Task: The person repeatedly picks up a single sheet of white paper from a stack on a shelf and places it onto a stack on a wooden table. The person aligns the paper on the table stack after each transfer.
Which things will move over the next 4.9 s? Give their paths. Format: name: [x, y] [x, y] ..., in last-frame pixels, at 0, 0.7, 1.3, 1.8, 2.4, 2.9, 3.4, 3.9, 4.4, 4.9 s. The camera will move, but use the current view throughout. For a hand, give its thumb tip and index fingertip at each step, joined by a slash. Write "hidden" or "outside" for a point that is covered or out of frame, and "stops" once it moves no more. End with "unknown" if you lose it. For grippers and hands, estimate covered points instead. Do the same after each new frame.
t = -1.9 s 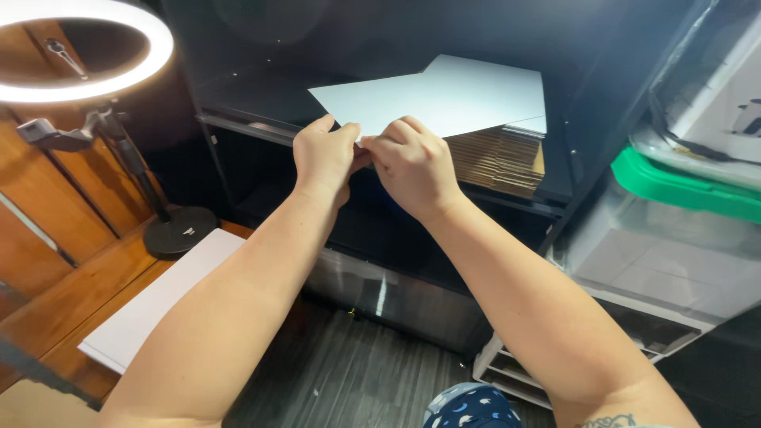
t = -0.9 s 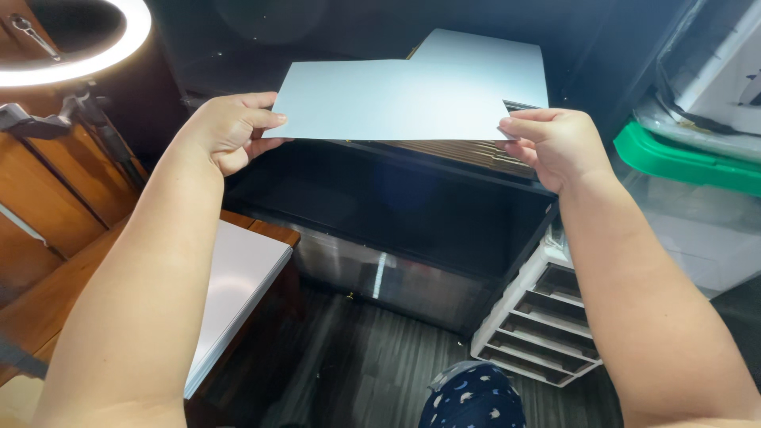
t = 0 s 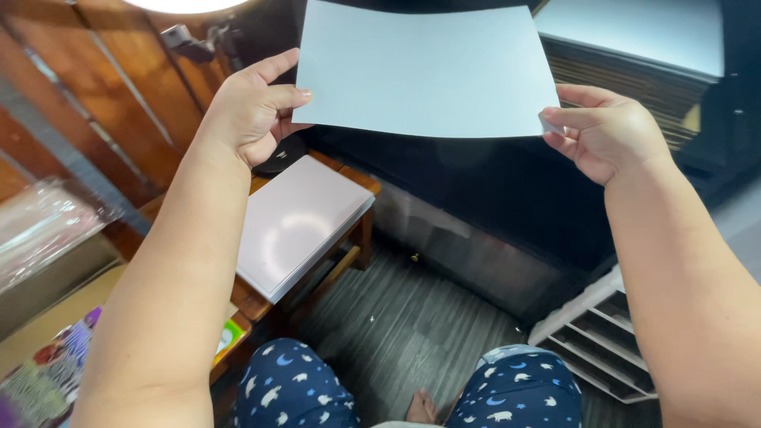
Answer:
white paper sheet: [422, 74] [286, 175] [284, 206] [285, 212] stops
left hand: [307, 96]/[298, 55] [226, 237]/[194, 210] [252, 270]/[225, 255] [257, 275]/[229, 263] [262, 280]/[233, 270] [287, 278]/[243, 270] [308, 280]/[278, 265] [325, 272]/[313, 258] [316, 254]/[313, 251] [317, 256]/[316, 251]
right hand: [545, 115]/[554, 91] [380, 161]/[376, 140] [363, 183]/[358, 171] [356, 187]/[350, 176] [360, 193]/[356, 183] [363, 197]/[359, 188] [353, 222]/[347, 220] [335, 262]/[321, 243] stops

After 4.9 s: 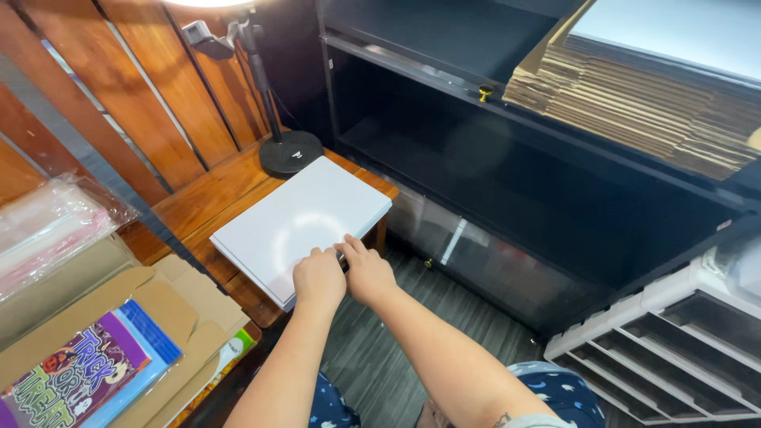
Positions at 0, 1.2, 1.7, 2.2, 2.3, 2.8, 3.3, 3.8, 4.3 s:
white paper sheet: [684, 30] [684, 30] [684, 30] [684, 30] [684, 30] [684, 30] [681, 15] [680, 12] [673, 12]
left hand: [331, 267]/[330, 261] [349, 266]/[336, 253] [494, 149]/[485, 140] [606, 65]/[585, 23] [597, 66]/[579, 22] [595, 69]/[579, 28] [598, 69]/[581, 29] outside [675, 32]/[664, 9]
right hand: [355, 276]/[338, 251] [363, 267]/[357, 259] [685, 133]/[683, 131] outside outside outside outside outside outside

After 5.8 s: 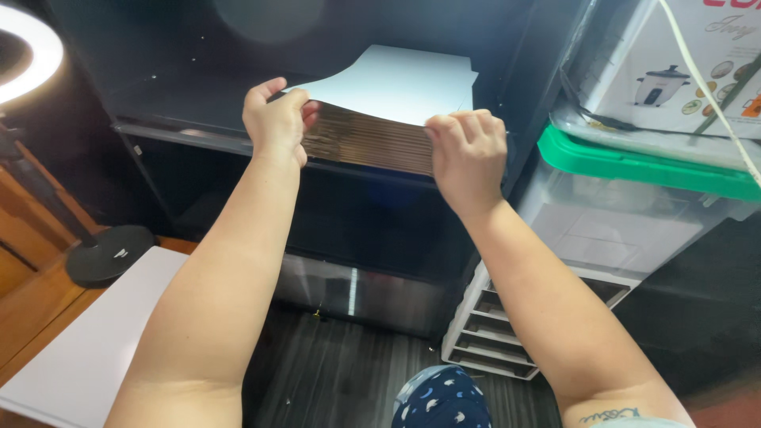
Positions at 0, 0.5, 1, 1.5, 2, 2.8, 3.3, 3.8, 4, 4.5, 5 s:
white paper sheet: [398, 86] [352, 100] [343, 108] [358, 109] [354, 116] [321, 132] [203, 186] [128, 286] [106, 306] [101, 325] [111, 328]
left hand: [304, 98]/[285, 80] [288, 129]/[263, 121] [278, 134]/[246, 119] [265, 130]/[247, 108] [248, 123]/[240, 110] [207, 147]/[201, 125] [64, 237]/[39, 208] [27, 374]/outside [34, 398]/outside outside/[16, 417] [73, 421]/[38, 403]
right hand: [433, 123]/[431, 126] [295, 149]/[297, 155] [432, 94]/[438, 94] [472, 116]/[475, 111] [460, 126]/[467, 125] [434, 141]/[442, 132] [337, 178]/[343, 165] [248, 232]/[248, 219] [224, 238]/[223, 226] [208, 258]/[204, 250] [211, 262]/[207, 255]

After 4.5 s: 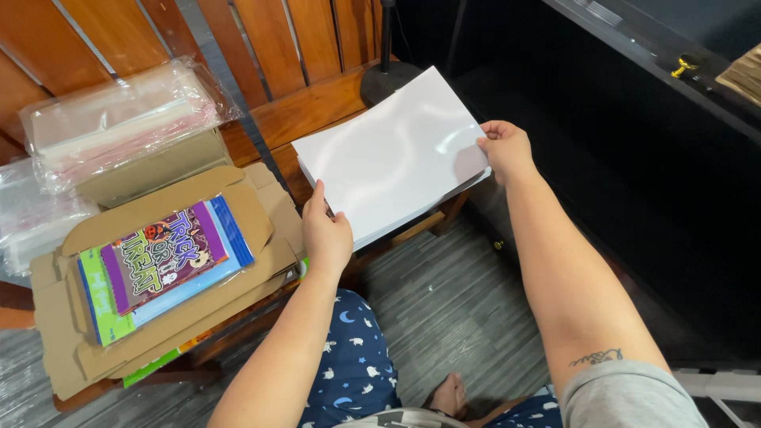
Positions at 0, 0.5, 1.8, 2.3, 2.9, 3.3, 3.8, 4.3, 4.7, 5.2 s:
left hand: [336, 216]/[317, 185] [339, 212]/[327, 183] [370, 213]/[374, 192] [397, 211]/[386, 212] [405, 219]/[390, 208] [405, 218]/[391, 205] [397, 212]/[391, 201] [536, 156]/[519, 141] outside outside
right hand: [479, 140]/[479, 129] [473, 143]/[473, 134] [431, 203]/[429, 193] [424, 229]/[423, 198] [426, 237]/[426, 203] [427, 232]/[429, 200] [444, 223]/[449, 210] outside outside outside

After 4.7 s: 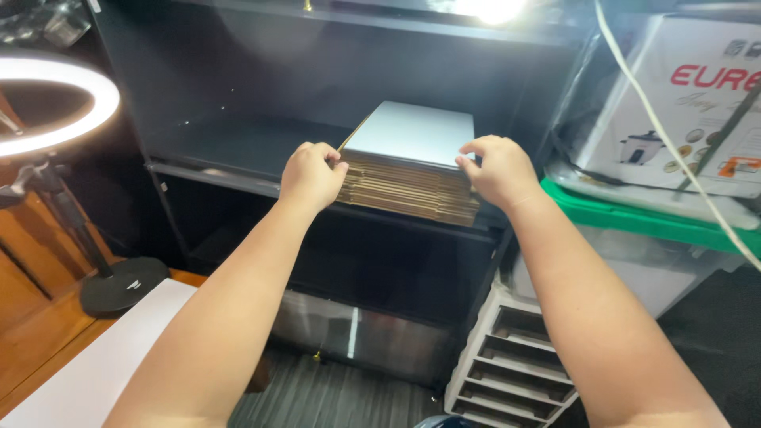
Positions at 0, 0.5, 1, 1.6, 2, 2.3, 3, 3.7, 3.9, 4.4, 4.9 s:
white paper sheet: [414, 133] [414, 133] [414, 133] [417, 132] [417, 131] [415, 131] [416, 130] [418, 126] [418, 127] [413, 129] [380, 153]
left hand: [341, 167]/[337, 162] [359, 163]/[347, 149] [348, 167]/[352, 147] [354, 157]/[347, 139] [354, 148]/[346, 137] [355, 147]/[346, 136] [358, 152]/[347, 134] [410, 138]/[411, 155] [405, 138]/[409, 149] [386, 144]/[389, 150] [321, 170]/[316, 180]
right hand: [461, 157]/[461, 152] [460, 161]/[460, 158] [461, 163]/[461, 161] [460, 161]/[460, 164] [461, 160]/[460, 164] [461, 160]/[460, 163] [461, 159]/[460, 163] [460, 162]/[458, 163] [459, 160]/[459, 158] [465, 166]/[471, 152] [428, 175]/[425, 171]

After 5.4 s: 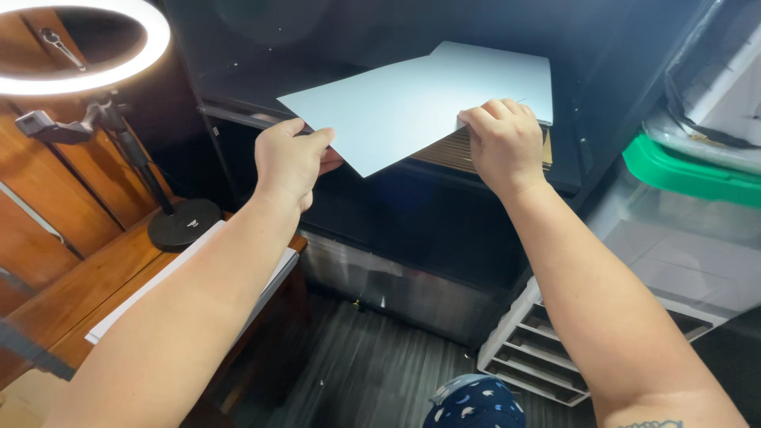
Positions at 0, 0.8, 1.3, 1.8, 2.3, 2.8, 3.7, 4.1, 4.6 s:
white paper sheet: [392, 109] [388, 119] [372, 133] [319, 151] [224, 220] [185, 272] [196, 290] stops
left hand: [334, 128]/[313, 124] [287, 136]/[264, 114] [269, 151]/[260, 123] [210, 177]/[211, 139] [124, 272]/[82, 245] [127, 337]/[76, 323] [176, 342]/[119, 346] [177, 346]/[124, 344] [183, 349]/[132, 342]
right hand: [475, 122]/[468, 123] [537, 108]/[539, 117] [482, 144]/[486, 130] [433, 159]/[441, 139] [332, 204]/[334, 179] [283, 233]/[275, 215] [272, 246]/[263, 235] [276, 246]/[268, 235] [280, 248]/[276, 239]

